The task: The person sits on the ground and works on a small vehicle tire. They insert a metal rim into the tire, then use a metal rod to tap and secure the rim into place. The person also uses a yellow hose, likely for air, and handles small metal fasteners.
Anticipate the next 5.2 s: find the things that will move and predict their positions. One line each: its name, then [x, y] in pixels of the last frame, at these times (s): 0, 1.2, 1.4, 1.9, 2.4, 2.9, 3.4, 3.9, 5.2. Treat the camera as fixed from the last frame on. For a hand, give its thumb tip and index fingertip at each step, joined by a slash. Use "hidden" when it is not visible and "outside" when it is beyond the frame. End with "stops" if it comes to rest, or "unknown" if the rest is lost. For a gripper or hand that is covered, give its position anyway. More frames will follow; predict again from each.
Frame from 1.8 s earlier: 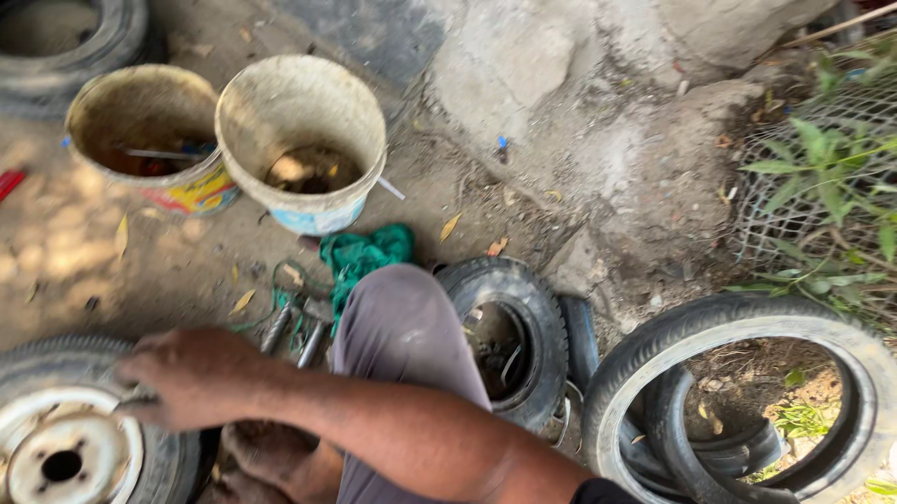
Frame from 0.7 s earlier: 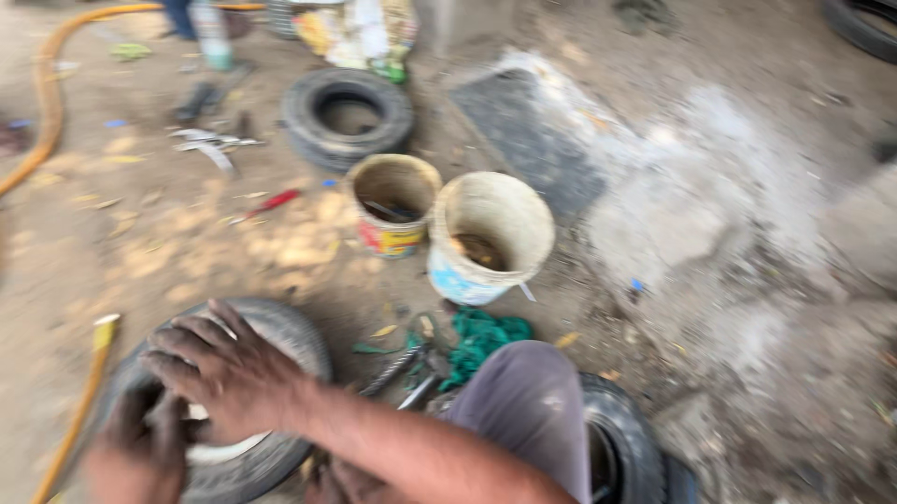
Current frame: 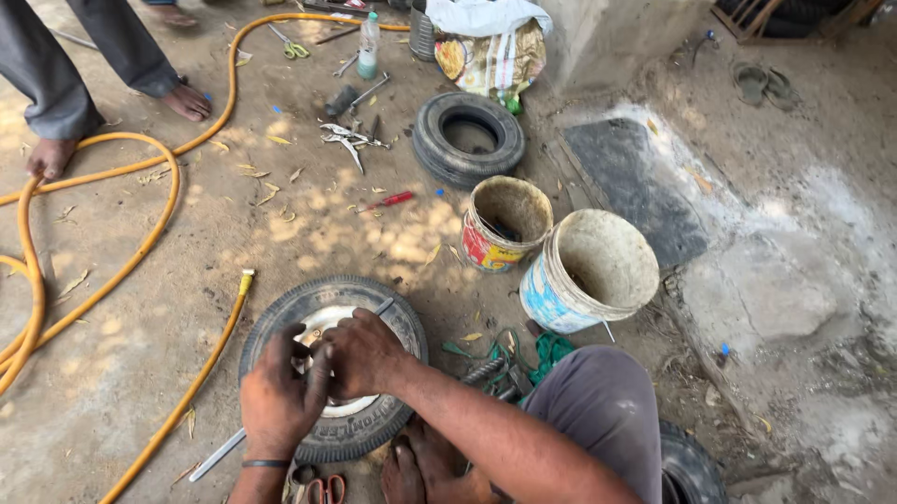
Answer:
metal T-handle socket wrench: [306, 372] [328, 280] [325, 269] [319, 276] [333, 279] [321, 275] [352, 271] [339, 283] [364, 277]
left hand: [324, 347]/[297, 324] [310, 274]/[290, 268] [312, 278]/[292, 279] [328, 302]/[309, 313] [334, 259]/[324, 255] [349, 254]/[344, 247] [356, 255]/[348, 240] [355, 243]/[343, 231] [348, 235]/[341, 220]
right hand: [324, 384]/[334, 365] [351, 289]/[364, 278] [354, 279]/[369, 271] [345, 280]/[354, 271] [360, 270]/[349, 265] [382, 260]/[375, 214] [352, 365]/[357, 349] [399, 345]/[420, 327] [386, 317]/[406, 306]

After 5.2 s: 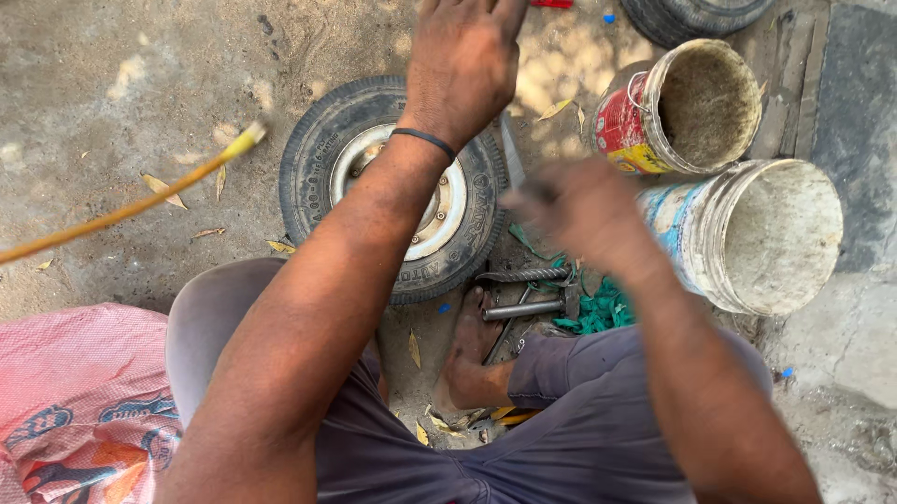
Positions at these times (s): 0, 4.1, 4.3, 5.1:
metal T-handle socket wrench: [502, 119] hidden [483, 74] [493, 65]
right hand: [505, 193]/[534, 188] [512, 32]/[497, 1] [480, 124]/[471, 80] [509, 54]/[518, 24]

